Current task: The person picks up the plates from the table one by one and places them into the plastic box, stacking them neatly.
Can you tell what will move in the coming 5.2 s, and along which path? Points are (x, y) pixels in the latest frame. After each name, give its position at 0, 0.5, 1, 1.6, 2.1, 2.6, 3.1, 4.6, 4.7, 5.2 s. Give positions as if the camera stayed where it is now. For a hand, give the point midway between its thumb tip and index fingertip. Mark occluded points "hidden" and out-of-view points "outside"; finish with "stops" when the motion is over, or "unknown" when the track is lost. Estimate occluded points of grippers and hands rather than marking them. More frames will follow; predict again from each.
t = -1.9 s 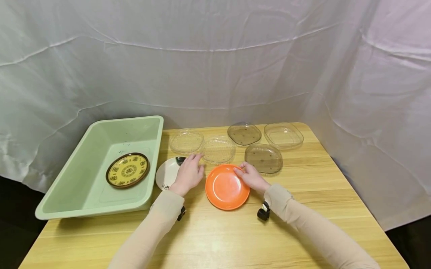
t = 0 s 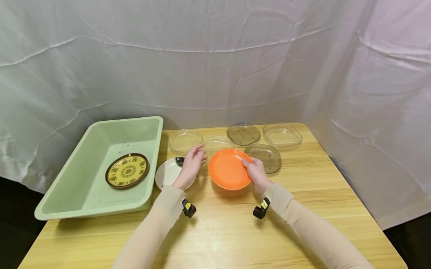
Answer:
orange plate: (230, 170) (228, 164) (224, 163) (222, 163) (221, 165) (219, 165) (216, 162) (174, 136) (168, 135) (149, 137)
left hand: (205, 147) (205, 145) (207, 146) (210, 149) (209, 152) (208, 152) (204, 150) (160, 128) (154, 129) (135, 132)
right hand: (242, 159) (242, 154) (239, 154) (235, 154) (234, 155) (234, 156) (234, 155) (208, 157) (202, 159) (179, 170)

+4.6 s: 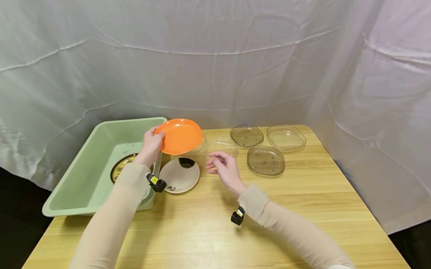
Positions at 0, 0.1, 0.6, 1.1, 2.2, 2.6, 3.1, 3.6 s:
orange plate: (178, 137) (172, 136) (154, 138) (137, 144) (127, 159) (127, 162) (128, 165) (128, 168)
left hand: (165, 129) (159, 129) (140, 132) (124, 140) (113, 154) unknown
right hand: (211, 158) (206, 160) (182, 171) (161, 186) (152, 196) stops

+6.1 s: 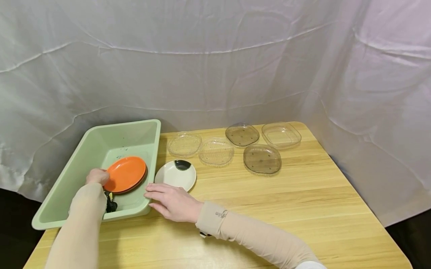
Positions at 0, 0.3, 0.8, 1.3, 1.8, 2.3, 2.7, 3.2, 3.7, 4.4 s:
white plate with black patch: (175, 177) (175, 177) (175, 177) (175, 177) (175, 178) (176, 179) (181, 181) (194, 184) (208, 186) (222, 189)
right hand: (149, 200) (153, 196) (177, 171) (190, 168) (191, 171) (192, 172) (199, 173) (211, 174) (224, 177) (236, 176)

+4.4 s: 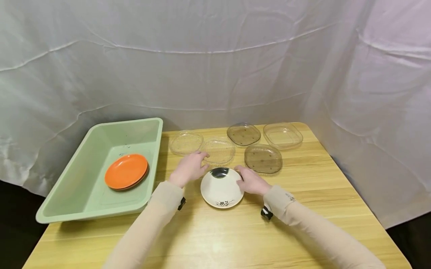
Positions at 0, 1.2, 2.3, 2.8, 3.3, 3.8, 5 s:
white plate with black patch: (222, 188) (226, 186) (229, 183) (227, 174) (226, 164) (223, 163) (220, 159)
left hand: (211, 160) (206, 164) (205, 161) (207, 154) (211, 150) (212, 153) (208, 151)
right hand: (236, 175) (237, 172) (242, 170) (242, 164) (242, 158) (239, 156) (240, 153)

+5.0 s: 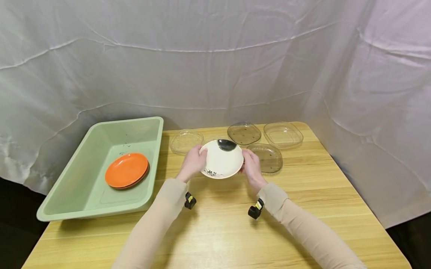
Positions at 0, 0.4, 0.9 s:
white plate with black patch: (221, 158) (218, 153) (209, 146)
left hand: (208, 150) (205, 143) (199, 139)

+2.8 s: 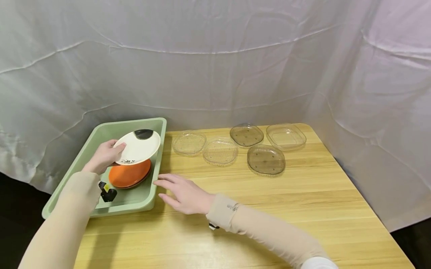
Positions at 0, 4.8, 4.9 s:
white plate with black patch: (137, 147) (136, 165) (136, 165)
left hand: (127, 143) (109, 160) (110, 157)

